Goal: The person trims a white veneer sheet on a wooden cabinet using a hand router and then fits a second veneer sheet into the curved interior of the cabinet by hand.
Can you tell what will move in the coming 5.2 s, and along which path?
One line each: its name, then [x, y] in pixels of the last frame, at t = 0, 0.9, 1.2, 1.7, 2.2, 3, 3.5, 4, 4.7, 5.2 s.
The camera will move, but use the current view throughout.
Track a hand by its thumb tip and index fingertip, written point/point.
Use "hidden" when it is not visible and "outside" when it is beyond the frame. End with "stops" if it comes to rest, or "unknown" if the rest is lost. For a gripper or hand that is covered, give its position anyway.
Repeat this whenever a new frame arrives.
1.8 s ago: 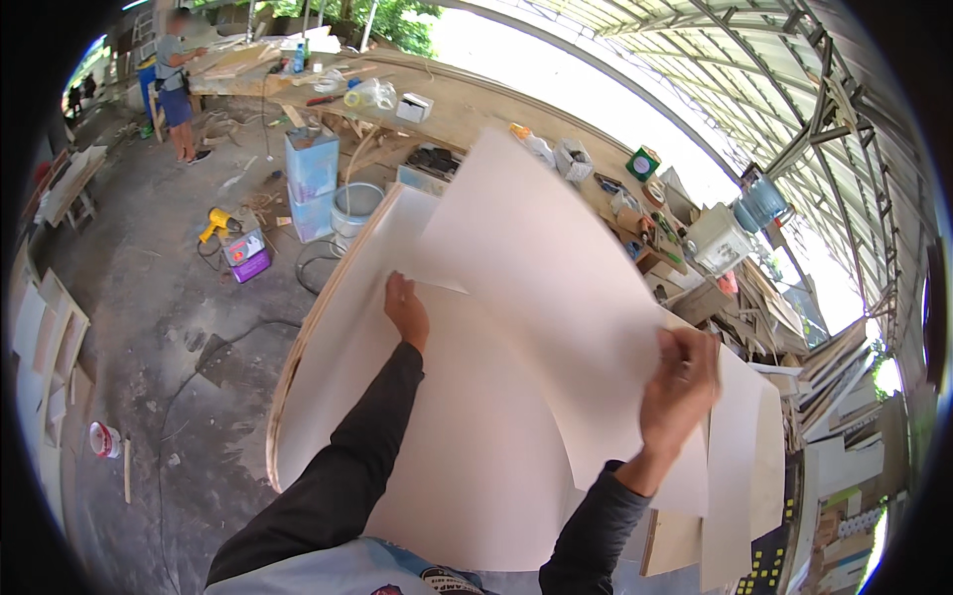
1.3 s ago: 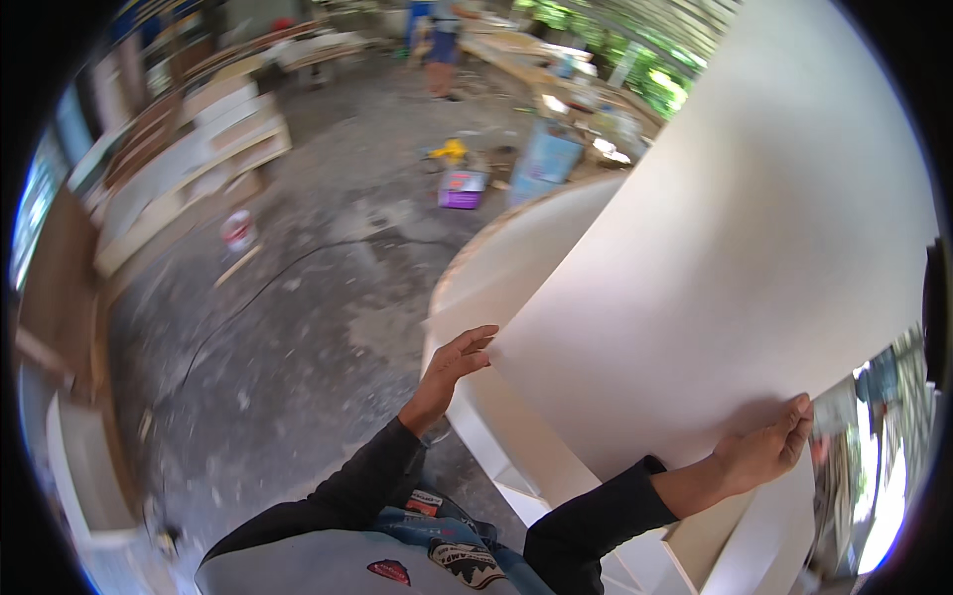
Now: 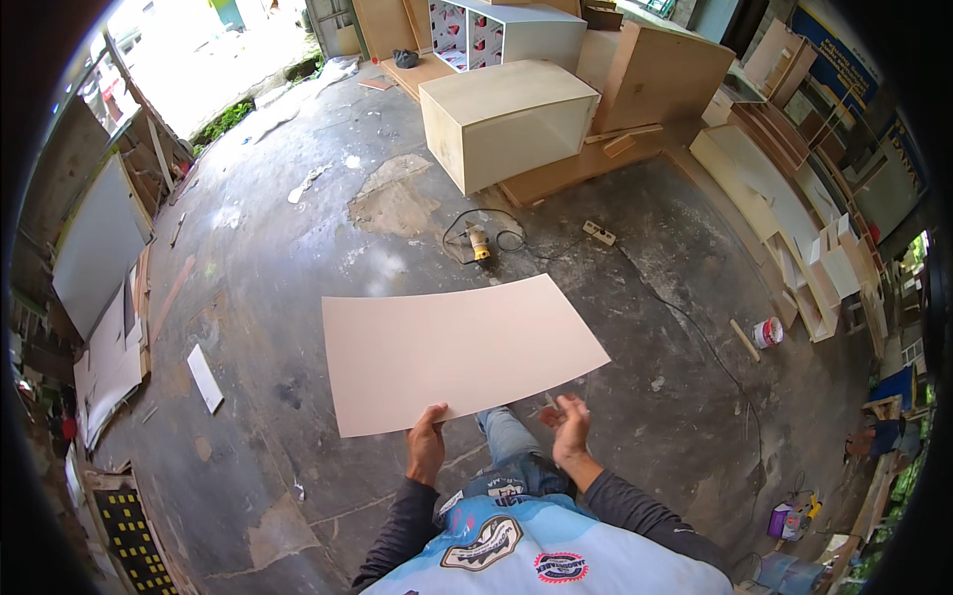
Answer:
white veneer sheet: [454, 353] [361, 155] [407, 122] [454, 117] [467, 116] stops
left hand: [435, 407]/[439, 405] [314, 175]/[315, 173] [361, 123]/[364, 120] [408, 113]/[409, 111] [421, 109]/[418, 109] stops
right hand: [562, 399]/[565, 393] [435, 209]/[438, 205] [444, 186]/[449, 183] [466, 166]/[473, 164] [462, 155]/[477, 145] [458, 150]/[465, 144] stops

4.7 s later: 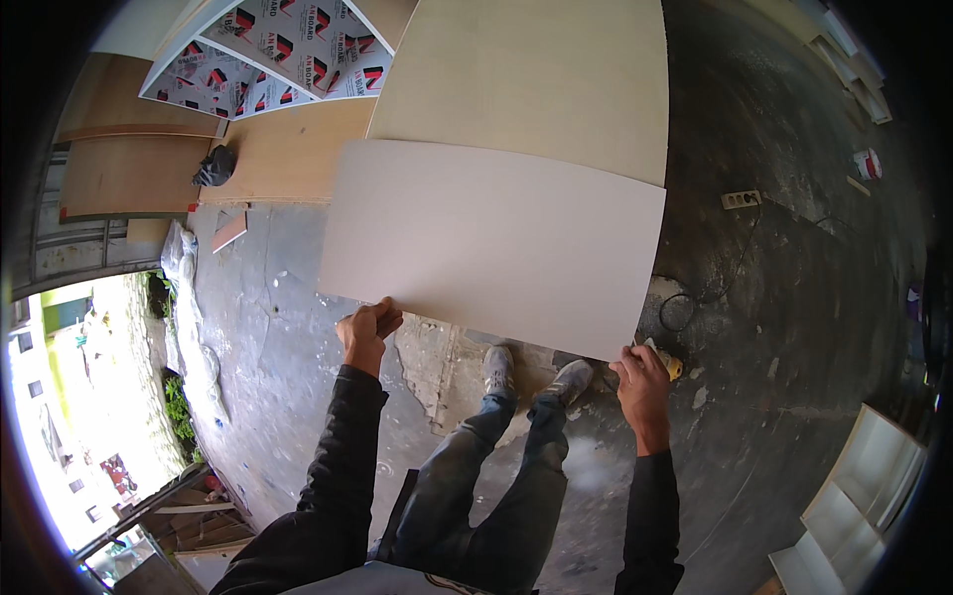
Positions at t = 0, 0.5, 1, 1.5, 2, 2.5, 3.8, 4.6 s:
left hand: [385, 299]/[386, 303] [383, 299]/[384, 303] [374, 298]/[376, 298] [352, 290]/[350, 286] [353, 290]/[344, 288] [347, 297]/[330, 279] [614, 237]/[618, 214] [633, 219]/[621, 203]
right hand: [620, 362]/[623, 350] [618, 361]/[621, 351] [614, 359]/[616, 355] [609, 355]/[615, 348] [606, 351]/[615, 347] [589, 354]/[599, 353] [585, 371]/[597, 369] [592, 374]/[598, 376]

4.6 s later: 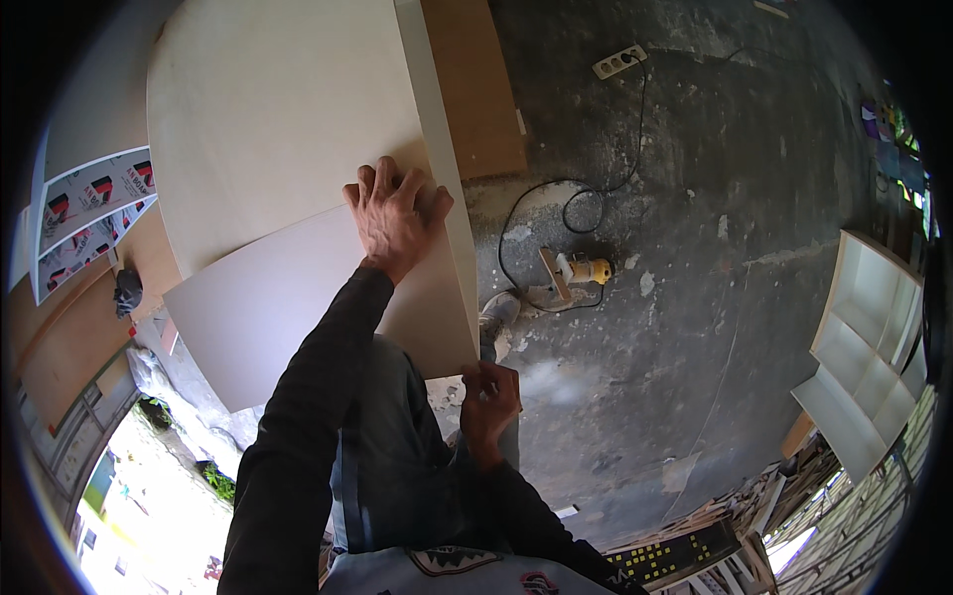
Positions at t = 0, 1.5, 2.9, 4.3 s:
white veneer sheet: [310, 297] [328, 290] [327, 299] [315, 309]
yellow and black hand router: [588, 271] [588, 271] [644, 318] [570, 415]
left hand: [442, 197]/[420, 188] [403, 180]/[390, 189] [422, 192]/[406, 196] [553, 457]/[594, 450]
right hand: [472, 367]/[479, 365] [513, 343]/[502, 346] [637, 338]/[628, 307] [524, 405]/[558, 368]

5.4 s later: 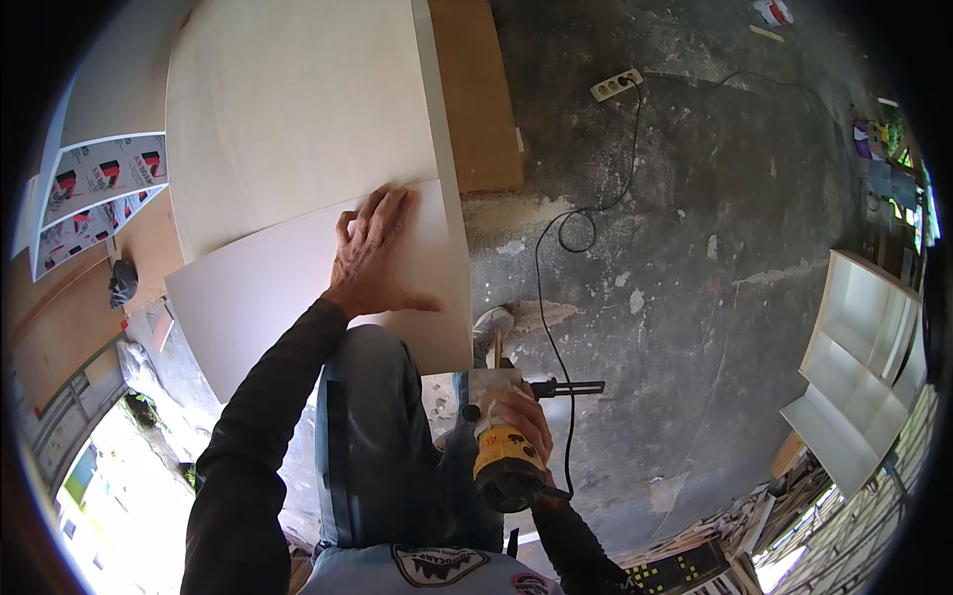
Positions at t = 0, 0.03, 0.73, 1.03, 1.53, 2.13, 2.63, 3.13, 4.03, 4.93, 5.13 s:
yellow and black hand router: [506, 451] [503, 449] [496, 440] [492, 439] [485, 436] [484, 431] [481, 425] [481, 413] [475, 365] [473, 281] [476, 256]
right hand: [482, 438]/[504, 412] [481, 438]/[502, 411] [480, 431]/[490, 404] [477, 433]/[489, 404] [476, 428]/[482, 400] [477, 418]/[482, 387] [476, 413]/[482, 381] [474, 403]/[480, 366] [465, 357]/[475, 315] [458, 275]/[471, 235] [453, 253]/[464, 212]

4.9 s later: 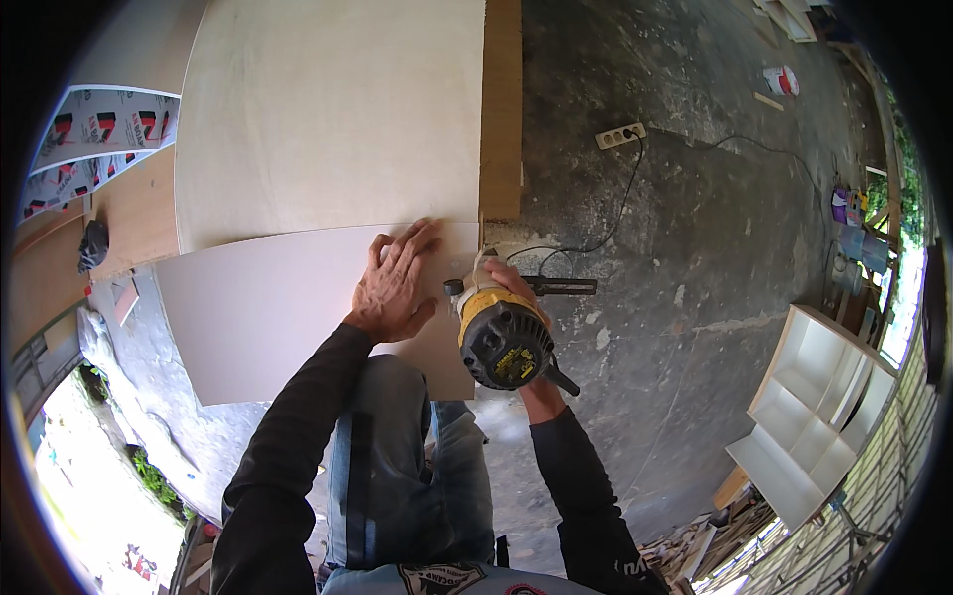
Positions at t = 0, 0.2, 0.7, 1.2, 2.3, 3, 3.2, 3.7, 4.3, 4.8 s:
white veneer sheet: [316, 314] [314, 314] [314, 314] [316, 315] [362, 324] stops
yellow and black hand router: [499, 324] [501, 300] [504, 249] [508, 205] [532, 405] [543, 380] [537, 359] [573, 338] [566, 335] [559, 333]
left hand: [428, 303]/[435, 244] [427, 304]/[435, 250] [427, 303]/[432, 256] [425, 301]/[427, 248] [459, 359]/[472, 342] [522, 389]/[536, 361] [520, 396]/[530, 370] [422, 417]/[419, 397] [415, 410]/[408, 386] [410, 406]/[404, 386]
right hand: [475, 312]/[493, 276] [472, 290]/[491, 254] [467, 264]/[497, 210] [470, 230]/[482, 198] [485, 397]/[502, 380] [492, 380]/[502, 359] [496, 359]/[509, 343] [544, 324]/[564, 321] [538, 322]/[564, 322] [535, 323]/[551, 324]

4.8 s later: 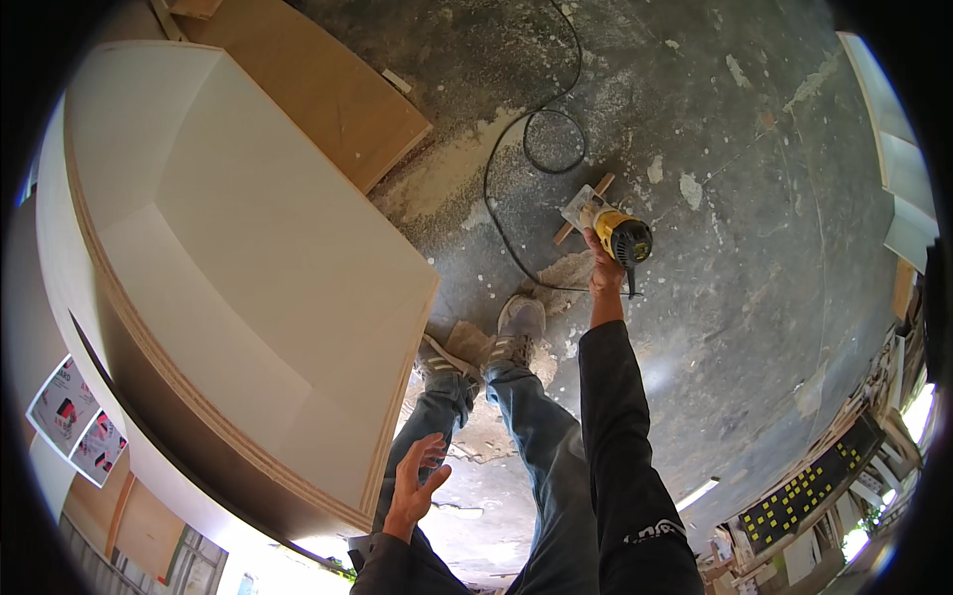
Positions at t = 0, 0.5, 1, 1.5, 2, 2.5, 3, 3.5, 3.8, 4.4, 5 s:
white veneer sheet: [164, 483] [164, 483] [164, 483] [176, 498] [232, 396] [273, 424] [857, 454] hidden hidden hidden hidden
left hand: [451, 468]/[440, 437] [454, 469]/[444, 436] [470, 480]/[458, 452] [292, 524]/[306, 516] [239, 484]/[249, 473] [184, 427]/[192, 409] [515, 346]/[580, 304] unknown
right hand: [584, 232]/[610, 218] [568, 252]/[578, 251] [505, 292]/[509, 291] [320, 473]/[339, 415] [304, 462]/[309, 427] [677, 593]/[721, 558] [813, 520]/[819, 507] [867, 463]/[863, 454] unknown

